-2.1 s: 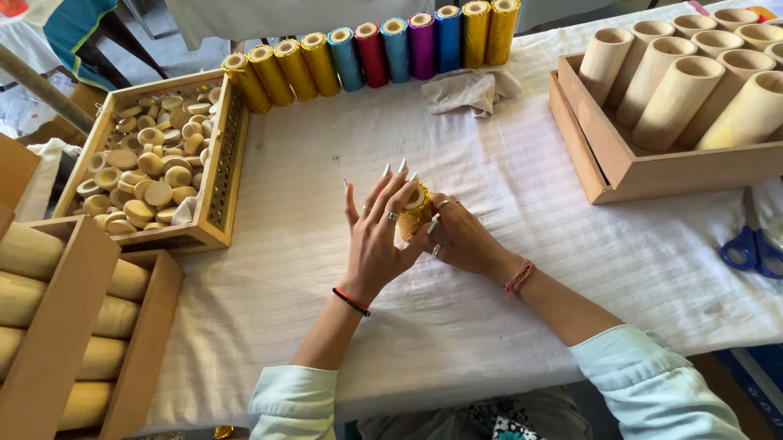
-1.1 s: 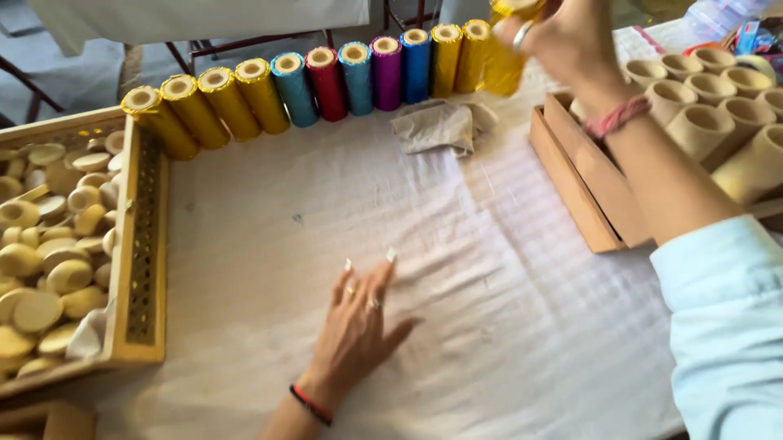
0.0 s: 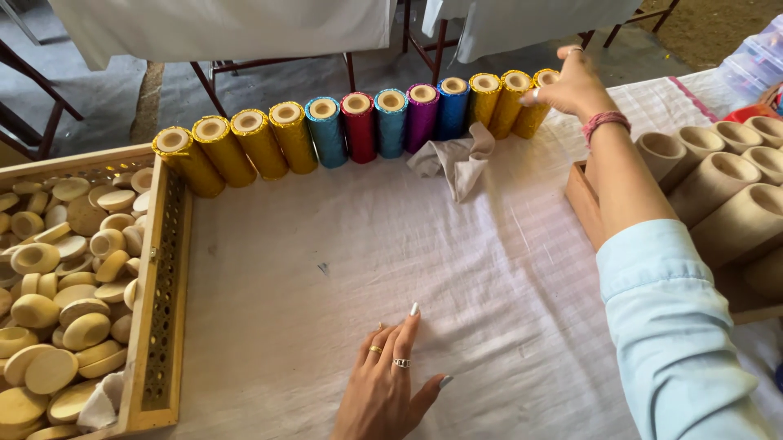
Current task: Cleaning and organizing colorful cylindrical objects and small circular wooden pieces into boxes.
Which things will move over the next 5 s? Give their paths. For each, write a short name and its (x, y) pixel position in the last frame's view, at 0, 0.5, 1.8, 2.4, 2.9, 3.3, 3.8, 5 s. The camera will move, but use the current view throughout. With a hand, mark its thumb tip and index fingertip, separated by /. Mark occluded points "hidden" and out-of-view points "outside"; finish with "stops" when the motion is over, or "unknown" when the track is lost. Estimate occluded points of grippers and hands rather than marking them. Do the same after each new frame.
off-white cleaning cloth: (454, 160) (447, 171) (745, 300) (763, 332) outside (690, 314) (732, 339) (358, 251)
wooden tray of plain tubes: (710, 220) (710, 220) (748, 237) outside outside (754, 254) (757, 284) (777, 313)
square brown wooden box: (582, 205) (582, 205) (589, 272) (596, 269) (452, 267) (373, 294) (395, 286) (420, 279)
left hand: (445, 379)/(409, 314) (436, 376)/(406, 313) (629, 282)/(592, 255) (643, 287)/(588, 275) (427, 353)/(399, 317) (350, 407)/(330, 361) (359, 387)/(330, 340) outside/(305, 386)
right hand: (529, 98)/(564, 51) (458, 204)/(460, 195) outside outside outside (722, 347)/(775, 346) (763, 397)/outside (392, 330)/(365, 318)

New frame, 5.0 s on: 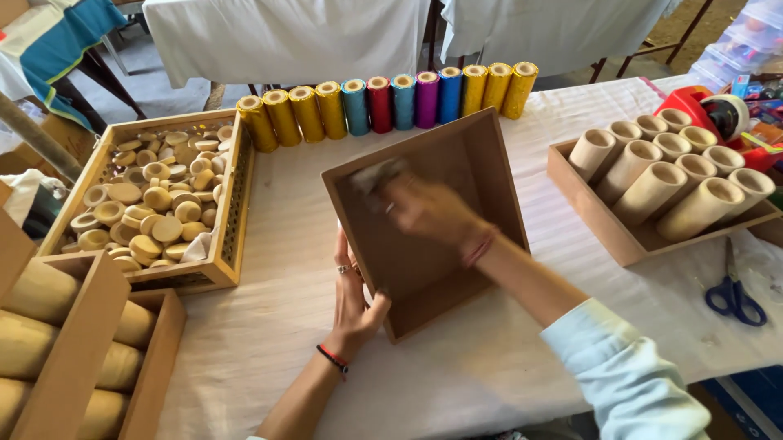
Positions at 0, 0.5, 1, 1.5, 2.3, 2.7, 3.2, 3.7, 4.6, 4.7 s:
off-white cleaning cloth: (377, 178) (382, 219) (452, 250) (475, 184) (475, 134) (490, 240) (337, 192) (412, 310) (576, 189) (492, 219)
square brown wooden box: (426, 226) (427, 220) (418, 222) (420, 218) (428, 231) (411, 217) (432, 216) (427, 230) (438, 235) (441, 235)
left hand: (382, 291)/(340, 228) (377, 275)/(332, 222) (371, 275)/(329, 224) (376, 270)/(332, 223) (379, 280)/(342, 226) (375, 270)/(332, 221) (363, 271)/(338, 231) (374, 274)/(330, 227) (395, 271)/(334, 224) (405, 283)/(341, 228)
right hand: (398, 204)/(381, 192) (389, 253)/(368, 238) (454, 277)/(442, 266) (506, 175)/(491, 159) (519, 148)/(503, 103) (529, 277)/(522, 258) (372, 215)/(369, 222) (452, 346)/(430, 329) (598, 198)/(600, 190) (509, 241)/(513, 237)

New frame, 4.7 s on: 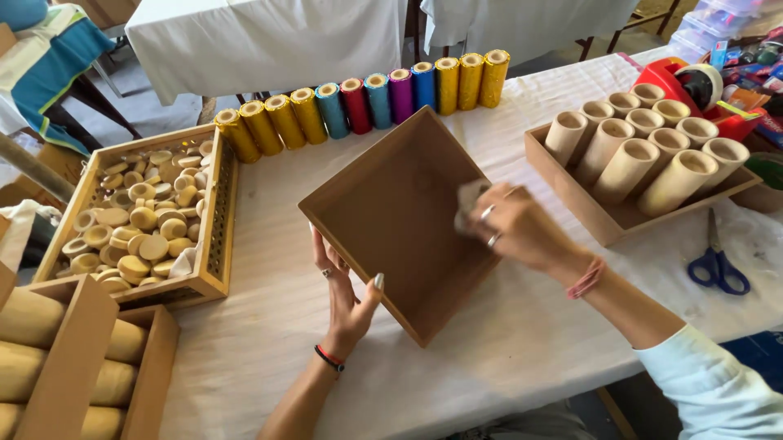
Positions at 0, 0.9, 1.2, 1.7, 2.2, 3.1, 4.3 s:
off-white cleaning cloth: (470, 205) (518, 182) (534, 174) stops
square brown wooden box: (410, 225) (408, 221) (403, 220) (398, 198) (397, 202) (401, 198) (404, 195)
gold foil-wrapped cylinder: (237, 136) (237, 136) (237, 136) (237, 136) (237, 136) (237, 136) (260, 109)
left hand: (379, 275)/(312, 227) (360, 254)/(315, 214) (355, 252)/(322, 215) (334, 212)/(316, 169) (336, 221)/(321, 183) (324, 191)/(302, 171) (271, 111)/(209, 65)
right hand: (480, 225)/(483, 221) (515, 193)/(519, 194) (471, 201)/(478, 192) (472, 207)/(475, 195) (472, 204)/(464, 197) (479, 206)/(468, 196) (479, 213)/(470, 199)

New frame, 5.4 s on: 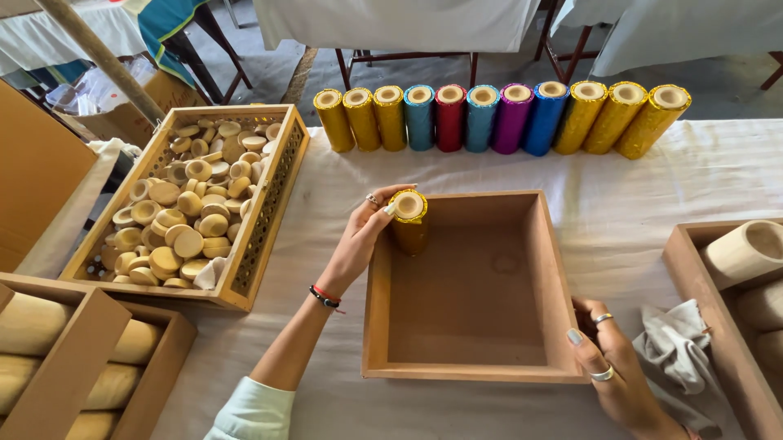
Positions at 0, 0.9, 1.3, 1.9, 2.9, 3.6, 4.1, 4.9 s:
gold foil-wrapped cylinder: (410, 221) (419, 225) (412, 229) (413, 231) (411, 221) (427, 229) (427, 229) (410, 222)
gold foil-wrapped cylinder: (334, 121) (334, 121) (334, 121) (334, 121) (334, 121) (334, 121) (317, 131) (444, 221)
left hand: (390, 212)/(411, 190) (394, 211)/(416, 201) (391, 209)/(411, 199) (391, 210)/(412, 197) (420, 241)/(404, 199) (356, 203)/(369, 192) (366, 200)/(377, 190) (408, 249)/(411, 201)
right hand: (573, 334)/(564, 305) (456, 283)/(456, 231) (406, 200)/(406, 189) (402, 208)/(409, 200) (435, 185)/(439, 185) (348, 122)/(350, 80) (326, 141)/(318, 101) (450, 228)/(445, 187)

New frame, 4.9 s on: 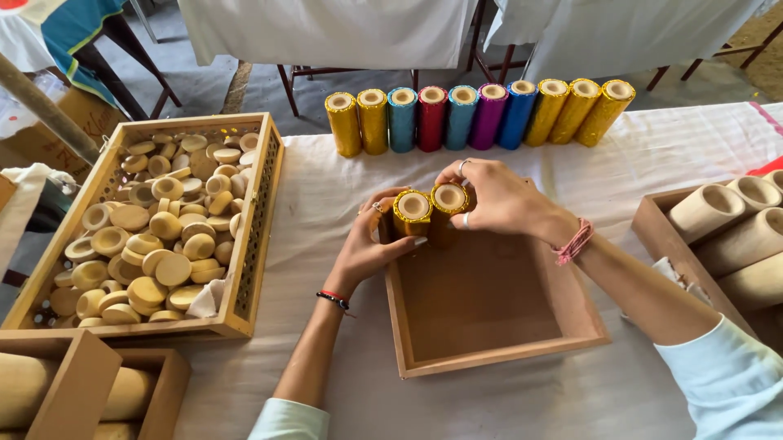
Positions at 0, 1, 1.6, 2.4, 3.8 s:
gold foil-wrapped cylinder: (447, 214) (447, 213) (471, 261) (495, 208) (495, 208)
light blue foil-wrapped cylinder: (401, 120) (401, 120) (401, 120) (405, 128) (446, 217)
left hand: (414, 245)/(410, 198) (387, 216)/(380, 182) (351, 200)/(366, 187) (354, 205)/(370, 196) (349, 203)/(366, 194)
right hand: (454, 220)/(444, 181) (451, 232)/(443, 172) (476, 270)/(464, 224) (406, 136)/(413, 100) (463, 229)/(452, 166)

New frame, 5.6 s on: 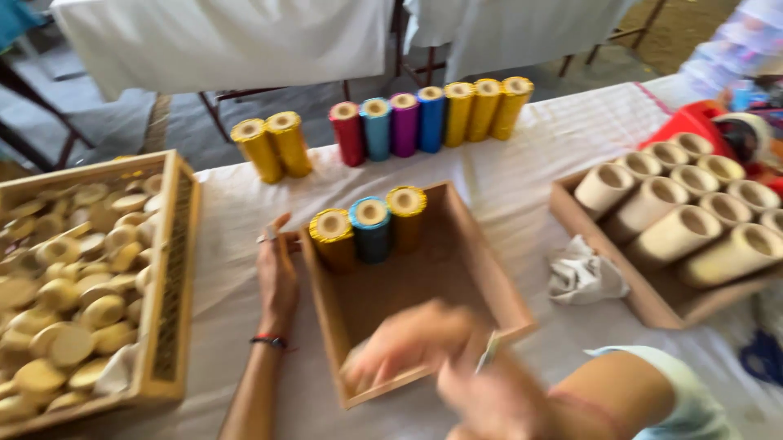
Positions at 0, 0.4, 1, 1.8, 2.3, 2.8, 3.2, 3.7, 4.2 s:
gold foil-wrapped cylinder: (334, 241) (334, 241) (334, 241) (295, 227) (267, 236) (354, 226) (362, 216) stops
gold foil-wrapped cylinder: (407, 218) (407, 218) (407, 218) (407, 218) (407, 218) (393, 209) stops
light blue foil-wrapped cylinder: (371, 230) (371, 230) (371, 230) (350, 231) (325, 237) (336, 235) (336, 235) hidden hidden
left hand: (273, 230)/(289, 217) (253, 234)/(276, 217) (278, 241)/(275, 217) (295, 246)/(287, 203) (276, 256)/(254, 206) (358, 250)/(343, 197) (370, 235)/(355, 188) stops

